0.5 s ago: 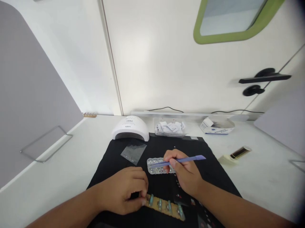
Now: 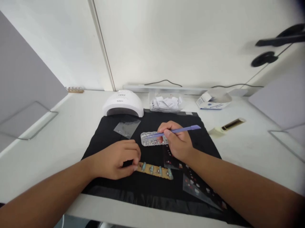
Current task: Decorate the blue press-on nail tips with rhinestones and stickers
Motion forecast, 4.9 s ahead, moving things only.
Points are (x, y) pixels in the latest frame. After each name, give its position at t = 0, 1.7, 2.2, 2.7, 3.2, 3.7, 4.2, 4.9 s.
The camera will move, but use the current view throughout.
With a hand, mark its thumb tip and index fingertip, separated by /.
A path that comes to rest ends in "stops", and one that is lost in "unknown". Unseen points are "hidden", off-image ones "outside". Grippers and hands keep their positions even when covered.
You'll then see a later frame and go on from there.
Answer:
blue tweezers: (173, 132) hidden hidden (174, 141) (172, 131) (173, 128) (172, 128) (170, 130)
wooden nail stand with pale tips: (76, 91) hidden hidden (81, 104) (95, 128) (115, 117) (119, 113) (123, 111)

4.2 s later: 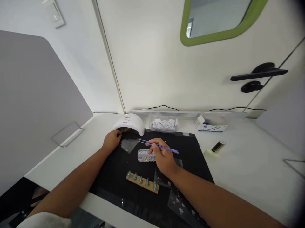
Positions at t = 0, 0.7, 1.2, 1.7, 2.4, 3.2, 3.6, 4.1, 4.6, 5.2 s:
left hand: (122, 135)/(120, 132) (123, 119)/(122, 115) (133, 119)/(132, 115) (123, 143)/(121, 145) (127, 178)/(128, 175) (128, 176)/(130, 175) (127, 176)/(130, 176) (126, 175)/(127, 176) (125, 174)/(129, 176) (125, 173)/(129, 176)
right hand: (152, 143)/(148, 143) (150, 144)/(146, 145) (150, 145)/(145, 146) (149, 148)/(146, 150) (151, 144)/(149, 146) stops

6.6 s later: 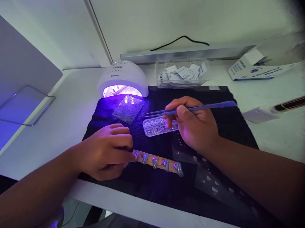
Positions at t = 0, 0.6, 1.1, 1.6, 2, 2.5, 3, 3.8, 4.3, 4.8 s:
left hand: (127, 158)/(135, 161) (123, 154)/(131, 155) (126, 159)/(135, 162) stops

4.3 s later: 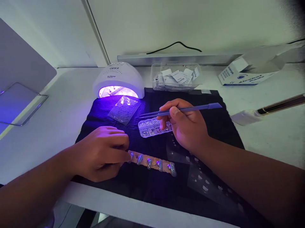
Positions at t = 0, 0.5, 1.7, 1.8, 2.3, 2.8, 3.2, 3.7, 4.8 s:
blue tweezers: (180, 111) (182, 110) (182, 111) (182, 110) (182, 110) (182, 110) (182, 110) (182, 110) (186, 102)
left hand: (120, 157)/(131, 162) (120, 156)/(129, 161) (125, 155)/(132, 161) (125, 155)/(132, 161) (125, 155)/(131, 161) (126, 158)/(127, 162) (125, 158)/(128, 163) (119, 152)/(128, 158) (123, 127)/(129, 119)
right hand: (166, 105)/(163, 111) (168, 105)/(164, 112) (168, 105)/(164, 112) (168, 105)/(163, 112) (167, 105)/(164, 112) (170, 105)/(163, 111) (170, 105)/(163, 112) (169, 104)/(163, 111) (183, 91)/(175, 97)

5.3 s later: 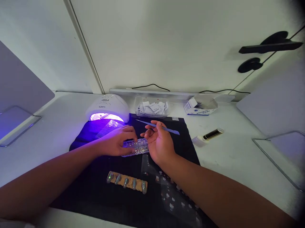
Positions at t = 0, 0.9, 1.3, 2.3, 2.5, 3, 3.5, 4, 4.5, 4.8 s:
blue tweezers: (158, 127) (209, 134) (175, 144) (174, 146) (176, 146) (173, 155) (171, 159) (171, 159) (171, 158) (171, 157)
clear rhinestone compartment box: (135, 148) (138, 147) (138, 147) (145, 148) stops
left hand: (135, 150)/(136, 144) (130, 152)/(136, 144) (130, 153)/(135, 144) (145, 151)/(143, 152) (144, 146)/(144, 149) stops
right hand: (158, 119)/(154, 122) (211, 120)/(188, 126) (172, 140)/(166, 141) (165, 149)/(161, 154) (164, 151)/(160, 154) (157, 154)/(153, 155) stops

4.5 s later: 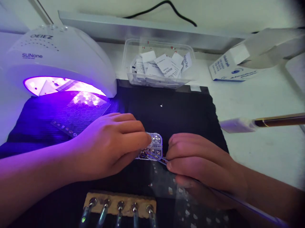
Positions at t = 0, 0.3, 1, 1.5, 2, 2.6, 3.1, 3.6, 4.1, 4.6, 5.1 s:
blue tweezers: (222, 192) (223, 190) (232, 180) hidden hidden hidden hidden hidden hidden hidden hidden
clear rhinestone compartment box: (148, 148) (148, 148) (148, 149) (140, 152) (121, 152) stops
left hand: (143, 141)/(143, 148) (143, 142)/(143, 149) (143, 143)/(142, 149) (142, 139)/(151, 137) unknown
right hand: (175, 178)/(169, 175) (180, 177)/(171, 174) (191, 173)/(178, 171) (219, 203)/(204, 212) unknown

